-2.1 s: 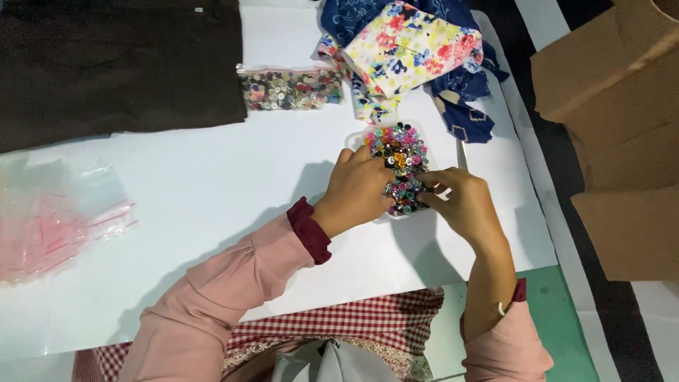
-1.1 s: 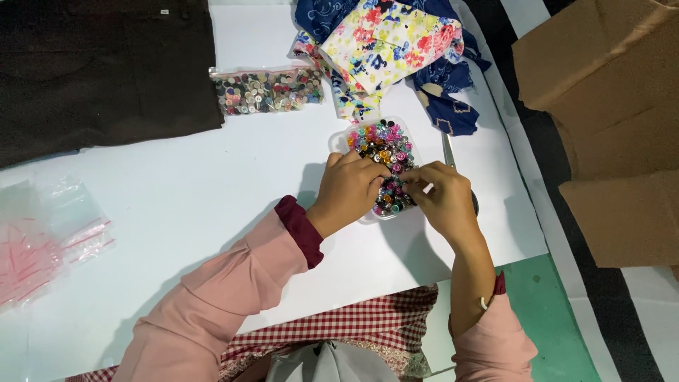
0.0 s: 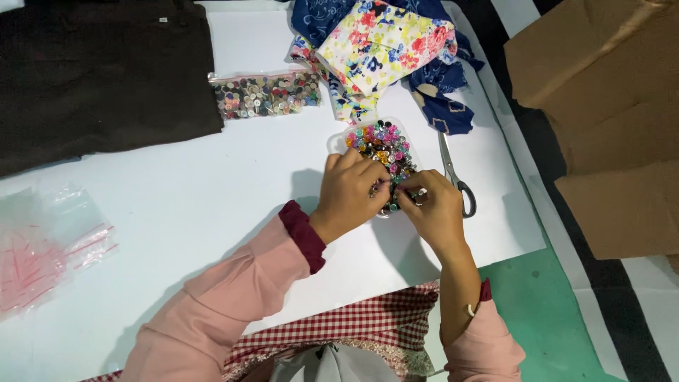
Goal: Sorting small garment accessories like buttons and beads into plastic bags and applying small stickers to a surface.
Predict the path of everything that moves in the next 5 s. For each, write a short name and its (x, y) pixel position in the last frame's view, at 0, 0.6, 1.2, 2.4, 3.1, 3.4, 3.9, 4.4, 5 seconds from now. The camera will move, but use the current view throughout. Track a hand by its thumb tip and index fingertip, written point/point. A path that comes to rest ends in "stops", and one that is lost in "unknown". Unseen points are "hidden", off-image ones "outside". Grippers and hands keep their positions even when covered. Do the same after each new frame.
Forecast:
pink button: hidden (254, 163) (240, 161) stops
pink button: hidden (278, 168) (258, 158) stops
pink button: hidden hidden hidden hidden hidden hidden (351, 128) (238, 175) (240, 175)
pink button: hidden hidden hidden hidden hidden hidden (364, 129) (315, 148) (260, 170)
left hand: (384, 183)/(384, 180) (252, 168)/(253, 162) (241, 165)/(243, 158) (373, 144)/(373, 138) (373, 139)/(375, 138) (375, 141)/(375, 140) (344, 142)/(350, 132) (237, 180)/(240, 175) (242, 180)/(233, 164)
right hand: (399, 193)/(404, 186) (277, 175)/(276, 165) (256, 164)/(256, 153) (387, 140)/(384, 131) (389, 142)/(388, 130) (390, 140)/(388, 127) (365, 133)/(365, 122) (267, 171)/(256, 151) (265, 176)/(256, 155)

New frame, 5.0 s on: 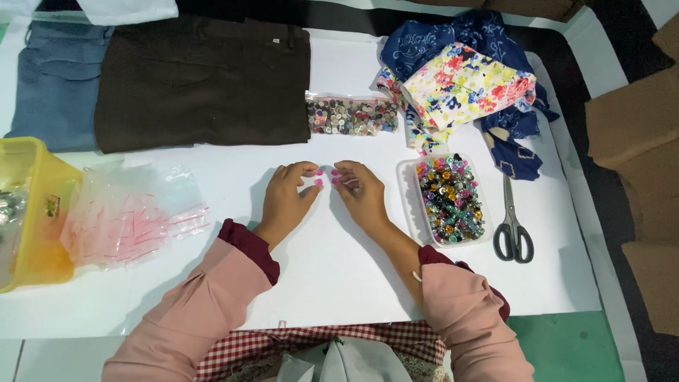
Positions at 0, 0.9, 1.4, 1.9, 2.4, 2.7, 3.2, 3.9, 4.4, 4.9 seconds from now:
pink button: hidden hidden hidden (421, 193) (322, 190) stops
left hand: (318, 187)/(315, 171) (430, 210)/(434, 202) (455, 206)/(454, 199) (419, 201)/(419, 190) (321, 194)/(318, 189) (319, 194)/(315, 188) (338, 193)/(336, 185) (443, 169)/(446, 161) (438, 164)/(439, 161) (434, 173)/(435, 164)
right hand: (338, 187)/(335, 167) (479, 197)/(472, 185) (467, 201)/(463, 191) (449, 191)/(450, 183) (341, 193)/(339, 186) (339, 191)/(339, 187) (359, 197)/(357, 191) (470, 171)/(471, 162) (466, 176)/(468, 167) (463, 172)/(467, 166)

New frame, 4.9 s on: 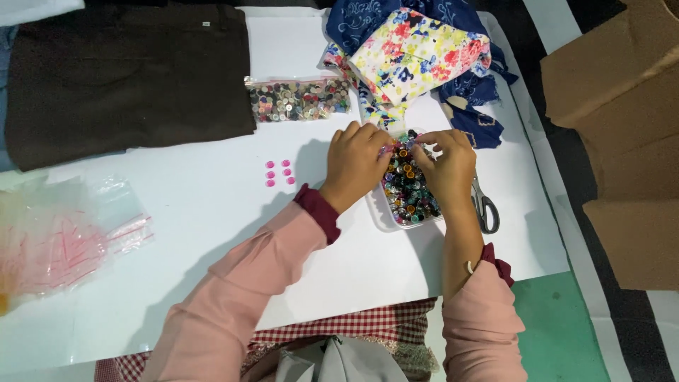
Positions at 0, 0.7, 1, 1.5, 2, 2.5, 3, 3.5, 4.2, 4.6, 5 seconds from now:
pink button: (386, 150) (270, 193) stops
pink button: (416, 142) (298, 188) (295, 189) stops
small clear zip bag: hidden hidden hidden hidden hidden (120, 218) (117, 218) (161, 200) (245, 169) (250, 170) (254, 174)
left hand: (387, 153)/(387, 144) (269, 200)/(268, 193) (271, 199)/(266, 193) (254, 206)/(250, 193) (153, 242)/(144, 233) (125, 248)/(90, 208) (130, 244)/(94, 210) (173, 214)/(153, 191) (246, 165)/(240, 171) (245, 168)/(244, 173) (277, 186)/(245, 140)
right hand: (417, 148)/(420, 141) (301, 191)/(298, 183) (298, 192)/(296, 186) (298, 184)/(302, 176) (185, 238)/(169, 239) (143, 226)/(123, 214) (141, 213)/(112, 205) (183, 188)/(141, 152) (257, 171)/(247, 167) (259, 173)/(254, 166) (267, 168)/(256, 164)

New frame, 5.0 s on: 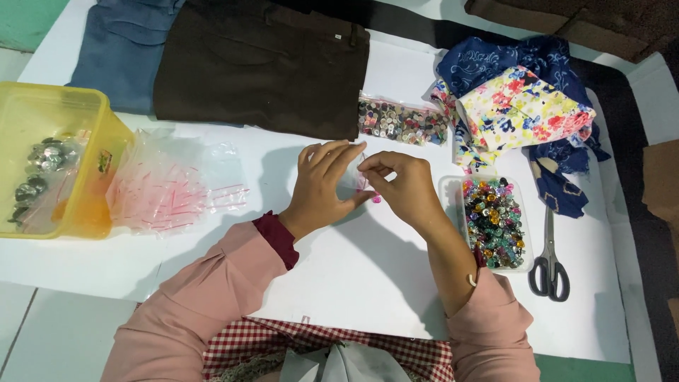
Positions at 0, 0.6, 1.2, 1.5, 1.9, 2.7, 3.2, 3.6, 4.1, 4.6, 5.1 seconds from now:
small clear zip bag: (359, 176) (350, 175) (345, 168) stops
left hand: (373, 193)/(366, 144) (364, 183)/(359, 154) (359, 177)/(350, 147) stops
right hand: (371, 174)/(363, 168) (360, 167)/(359, 162) (380, 158)/(372, 150) (381, 171)/(374, 163) (369, 177)/(361, 167) (361, 159)/(363, 142) (377, 183)/(368, 171) (373, 181)/(366, 172) (363, 165)/(359, 146) (377, 189)/(378, 187) (382, 198)/(382, 191)

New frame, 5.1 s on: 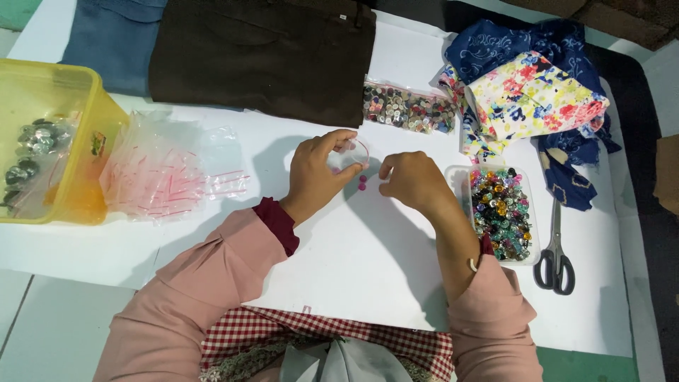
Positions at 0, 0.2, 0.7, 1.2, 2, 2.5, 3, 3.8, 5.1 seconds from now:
pink button: (363, 178) (363, 178) (363, 178) (363, 178) (378, 141) hidden hidden hidden hidden
pink button: (362, 186) (362, 186) (362, 186) (362, 186) (378, 143) hidden hidden hidden hidden
small clear zip bag: (348, 155) (349, 155) (350, 158) (348, 155) (348, 155) (346, 158) (332, 158) outside (50, 158)
left hand: (361, 168)/(354, 136) (361, 167)/(355, 136) (365, 171)/(356, 140) (361, 165)/(353, 134) (363, 166)/(354, 136) (366, 166)/(356, 136) (358, 176)/(343, 143) (26, 183)/outside (39, 162)/(49, 147)
right hand: (386, 188)/(387, 180) (380, 190)/(381, 186) (364, 152)/(371, 142) (384, 147)/(382, 137) (377, 146)/(377, 134) (356, 153)/(362, 142) (357, 151)/(355, 128) (52, 144)/(59, 134) (69, 132)/(65, 135)

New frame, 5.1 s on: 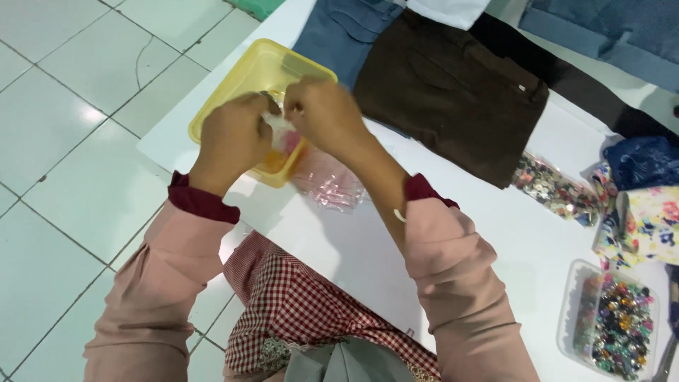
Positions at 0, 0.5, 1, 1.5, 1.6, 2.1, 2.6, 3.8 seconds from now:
small clear zip bag: (282, 129) (313, 148) hidden hidden hidden hidden hidden hidden
orange button: hidden hidden hidden hidden hidden (634, 309) (498, 230) (506, 229)
orange button: hidden hidden hidden hidden hidden (644, 315) (506, 234) (513, 234)
left hand: (263, 126)/(272, 117) (452, 185)/(476, 180) (577, 294)/(591, 287) (611, 316)/(623, 309) (611, 317)/(622, 310) (622, 308)/(638, 302) (489, 233)/(497, 228) (589, 307)/(595, 305)
right hand: (296, 112)/(290, 113) (457, 211)/(457, 204) (643, 310)/(649, 301) (615, 329)/(623, 314) (619, 327)/(625, 314) (628, 318)/(642, 307) (507, 240)/(508, 230) (639, 305)/(634, 297)

